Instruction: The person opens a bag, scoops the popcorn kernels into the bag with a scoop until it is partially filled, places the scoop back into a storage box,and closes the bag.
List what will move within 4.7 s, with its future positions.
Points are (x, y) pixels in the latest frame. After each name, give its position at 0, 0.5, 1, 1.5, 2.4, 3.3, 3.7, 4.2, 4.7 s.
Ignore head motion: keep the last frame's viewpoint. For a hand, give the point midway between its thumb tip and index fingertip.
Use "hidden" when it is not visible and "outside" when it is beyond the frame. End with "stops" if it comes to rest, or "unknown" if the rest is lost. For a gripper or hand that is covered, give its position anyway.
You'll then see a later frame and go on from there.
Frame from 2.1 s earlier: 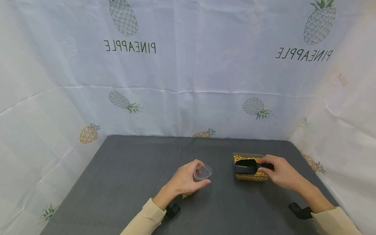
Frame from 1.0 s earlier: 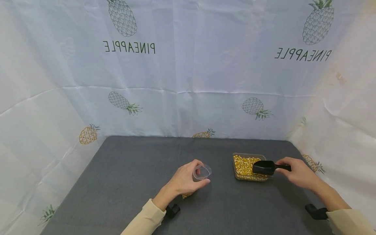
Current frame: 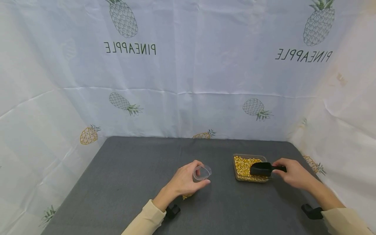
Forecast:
black plastic scoop: (265, 169) (262, 169) (258, 168) (253, 167) (260, 168) (263, 168) (258, 166) (250, 166) (243, 166)
right hand: (274, 172) (270, 172) (264, 171) (259, 171) (266, 170) (272, 171) (267, 169) (260, 168) (253, 167)

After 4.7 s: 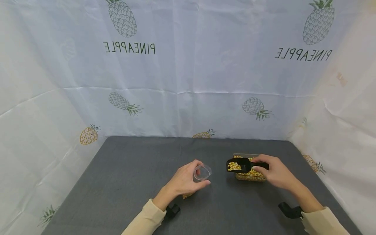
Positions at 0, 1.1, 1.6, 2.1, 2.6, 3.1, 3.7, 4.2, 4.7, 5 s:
black plastic scoop: (243, 165) (225, 166) (219, 166) (216, 168) (214, 168) (211, 169) (210, 169) (216, 169) (223, 169) (227, 168)
right hand: (253, 167) (234, 167) (228, 167) (225, 169) (222, 170) (220, 171) (219, 171) (224, 171) (232, 171) (237, 169)

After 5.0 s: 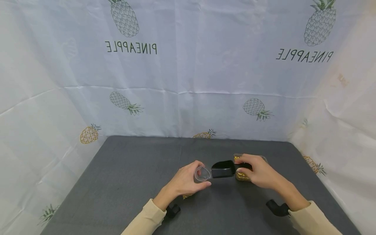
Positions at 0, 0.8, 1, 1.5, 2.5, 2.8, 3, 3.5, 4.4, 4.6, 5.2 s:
black plastic scoop: (227, 168) (243, 168) (246, 169) (255, 168) (268, 169) (267, 169) (267, 169) (267, 168) (263, 168) (261, 167) (255, 166)
right hand: (237, 170) (253, 170) (256, 170) (264, 170) (278, 172) (277, 172) (277, 172) (277, 172) (270, 171) (268, 171) (259, 169)

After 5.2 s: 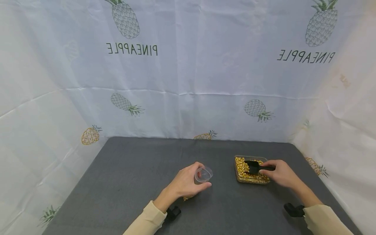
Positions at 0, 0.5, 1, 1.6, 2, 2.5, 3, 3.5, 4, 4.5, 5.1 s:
black plastic scoop: (256, 168) (255, 167) (258, 167) (263, 167) (264, 167) (261, 165) (256, 164) (250, 164) (242, 165) (236, 166) (228, 167)
right hand: (261, 171) (260, 171) (264, 170) (271, 172) (272, 172) (269, 169) (265, 167) (260, 166) (253, 167) (246, 168) (238, 169)

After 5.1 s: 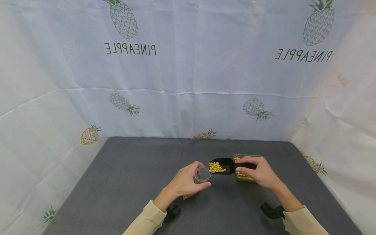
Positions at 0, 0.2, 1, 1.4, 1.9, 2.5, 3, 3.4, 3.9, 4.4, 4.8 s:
black plastic scoop: (227, 166) (225, 167) (221, 169) (219, 170) (217, 170) (214, 170) (214, 170) (214, 170) (217, 170) (224, 169) (229, 168)
right hand: (237, 168) (235, 168) (230, 171) (227, 171) (224, 170) (222, 171) (221, 172) (221, 172) (224, 172) (232, 170) (238, 169)

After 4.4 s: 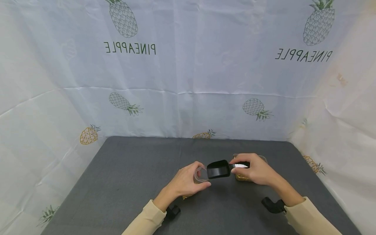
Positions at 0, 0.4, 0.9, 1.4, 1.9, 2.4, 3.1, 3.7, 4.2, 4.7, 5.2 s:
black plastic scoop: (223, 168) (229, 168) (238, 168) (247, 168) (256, 167) (264, 168) (267, 170) (261, 170) (258, 170) stops
right hand: (231, 170) (238, 169) (247, 168) (256, 169) (265, 169) (274, 170) (275, 172) (269, 173) (264, 172) (258, 171) (261, 170)

